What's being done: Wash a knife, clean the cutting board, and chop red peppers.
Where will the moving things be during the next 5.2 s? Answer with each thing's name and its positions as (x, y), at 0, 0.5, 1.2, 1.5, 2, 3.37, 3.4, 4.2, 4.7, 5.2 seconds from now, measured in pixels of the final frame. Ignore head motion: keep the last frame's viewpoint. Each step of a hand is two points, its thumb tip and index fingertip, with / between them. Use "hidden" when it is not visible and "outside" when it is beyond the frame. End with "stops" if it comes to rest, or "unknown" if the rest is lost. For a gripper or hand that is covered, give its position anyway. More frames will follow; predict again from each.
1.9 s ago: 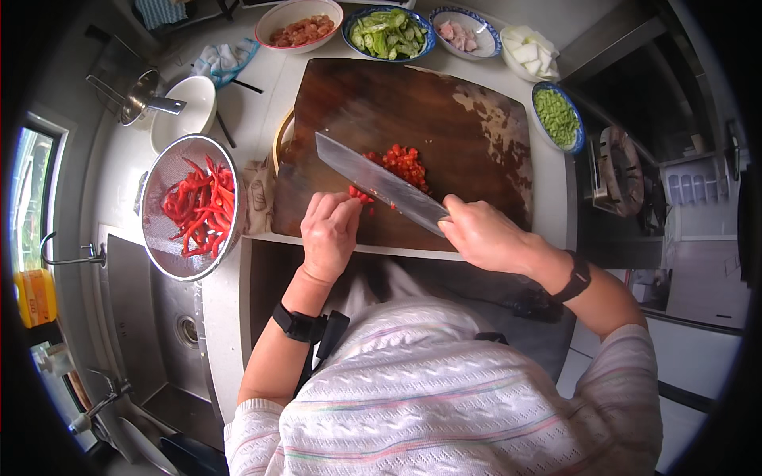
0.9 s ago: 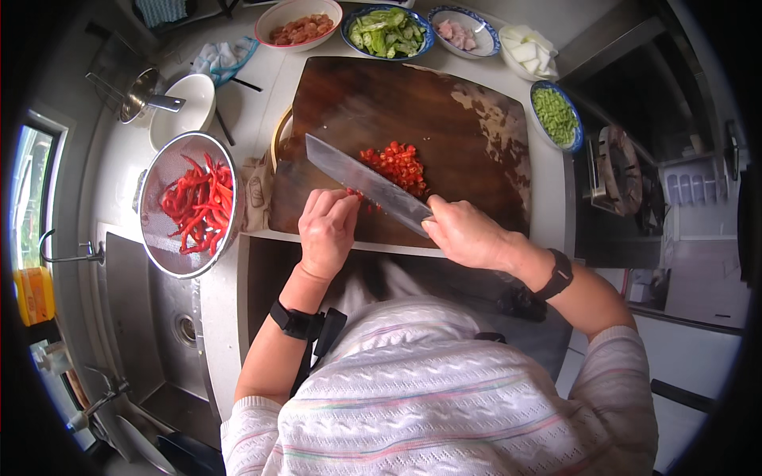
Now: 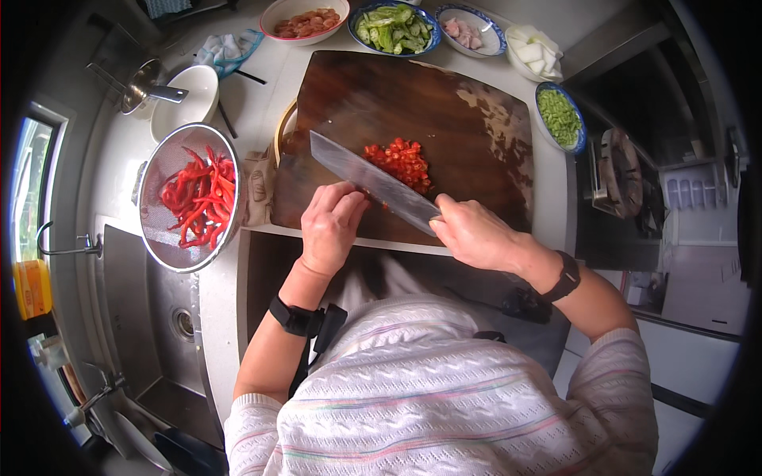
steel cleaver: (373, 181) (374, 179) (368, 185) (373, 183) (359, 181) (362, 190) (364, 189) (362, 192) (364, 188) (357, 193)
bunch of red pepper ends: (361, 194) (357, 196) (355, 198) (362, 195) (352, 194) (352, 202) (353, 201) (350, 202) (347, 205) (344, 207)
left hand: (359, 203)/(362, 196) (353, 206)/(357, 200) (354, 205)/(356, 201) (357, 202)/(359, 198) (349, 207)/(357, 198) (346, 204)/(350, 200) (345, 204)/(350, 200) (342, 211)/(348, 203) (341, 212)/(342, 205) (338, 214)/(340, 210)
right hand: (434, 223)/(450, 220) (436, 224)/(450, 222) (429, 224)/(443, 221) (433, 222)/(451, 220) (423, 220)/(437, 217) (428, 228)/(441, 226) (428, 228)/(442, 226) (425, 228)/(441, 227) (426, 227)/(440, 225) (420, 231)/(438, 228)

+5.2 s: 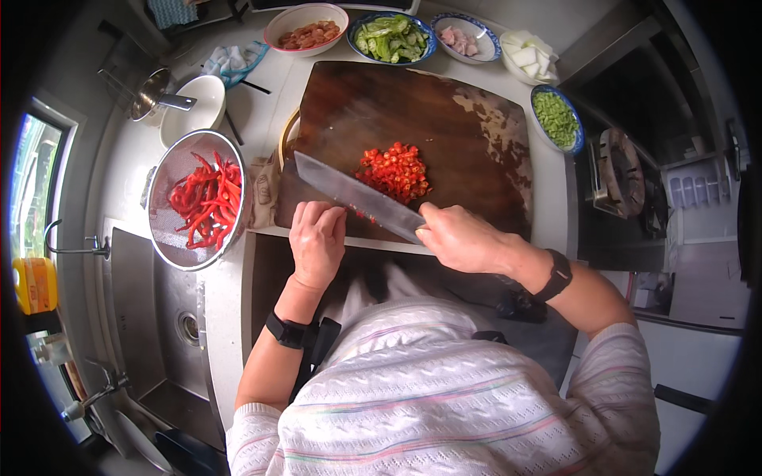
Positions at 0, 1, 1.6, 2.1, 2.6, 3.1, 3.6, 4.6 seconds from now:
steel cleaver: (357, 195) (418, 168) (419, 170) (409, 173) (388, 172) (393, 193) (395, 201) (368, 195)
thick curved red chili pepper: hidden hidden (182, 165) (344, 172) (326, 177) (327, 183) (326, 180) (315, 178)
left hand: (340, 216)/(341, 213) (182, 206)/(184, 200) (184, 183)/(185, 178) (336, 189)/(333, 177) (329, 200)/(331, 188) (327, 202)/(330, 193) stops
right hand: (419, 231)/(436, 229) (465, 213)/(476, 211) (462, 219)/(472, 215) (459, 221)/(469, 218) (445, 212)/(462, 207) (450, 218)/(457, 217) (446, 235)/(460, 234) (420, 228)/(435, 222)

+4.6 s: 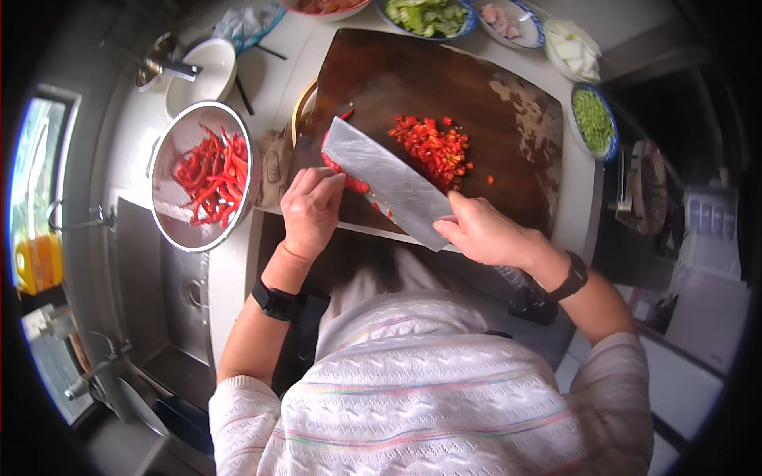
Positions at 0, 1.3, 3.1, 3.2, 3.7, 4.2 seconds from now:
steel cleaver: (388, 181) (451, 176) (454, 174) (455, 175) (448, 176) (449, 172)
pair of curled and orange-red chilies: hidden hidden hidden (194, 164) (329, 193) (330, 189)
left hand: (340, 184)/(345, 179) (217, 185)/(220, 174) (213, 196)/(219, 185) (202, 184)/(208, 170) (308, 185)/(315, 171) (315, 196)/(314, 184)
right hand: (440, 224)/(456, 218) (494, 224)/(508, 222) (495, 224)/(508, 219) (496, 225)/(511, 220) (491, 225)/(510, 222) (496, 219)/(513, 214)

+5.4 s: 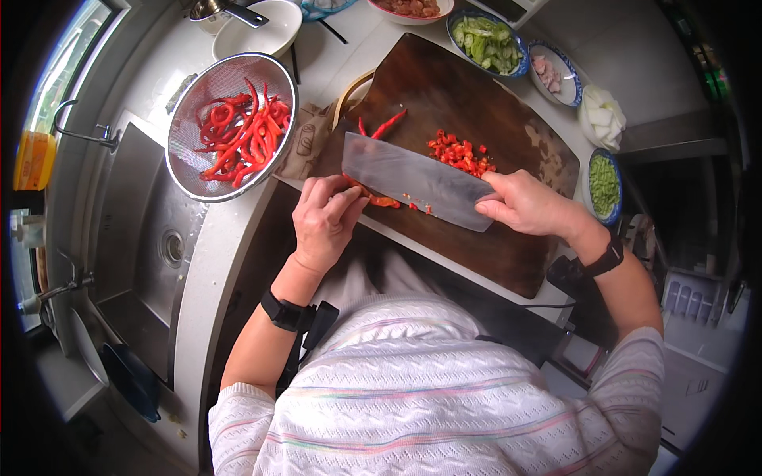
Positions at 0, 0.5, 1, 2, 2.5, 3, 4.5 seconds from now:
steel cleaver: (417, 180) (412, 185) (405, 177) (546, 189) (549, 201) (546, 198) (538, 193)
pair of curled and orange-red chilies: (367, 194) (366, 197) (363, 186) (368, 170) stops
long wavy red chili pepper: hidden hidden hidden hidden hidden (237, 116) (364, 155)
left hand: (361, 199)/(358, 189) (359, 199)/(357, 191) (359, 194)/(358, 186) (414, 398)/(409, 394) (246, 182)/(249, 182) (224, 143)/(223, 136) (361, 168)/(348, 142)
right hand: (480, 208)/(494, 198) (471, 213)/(466, 194) (463, 220)/(482, 216) (554, 244)/(561, 244) (552, 248)/(558, 246) (552, 251)/(557, 252) (548, 245)/(554, 246)

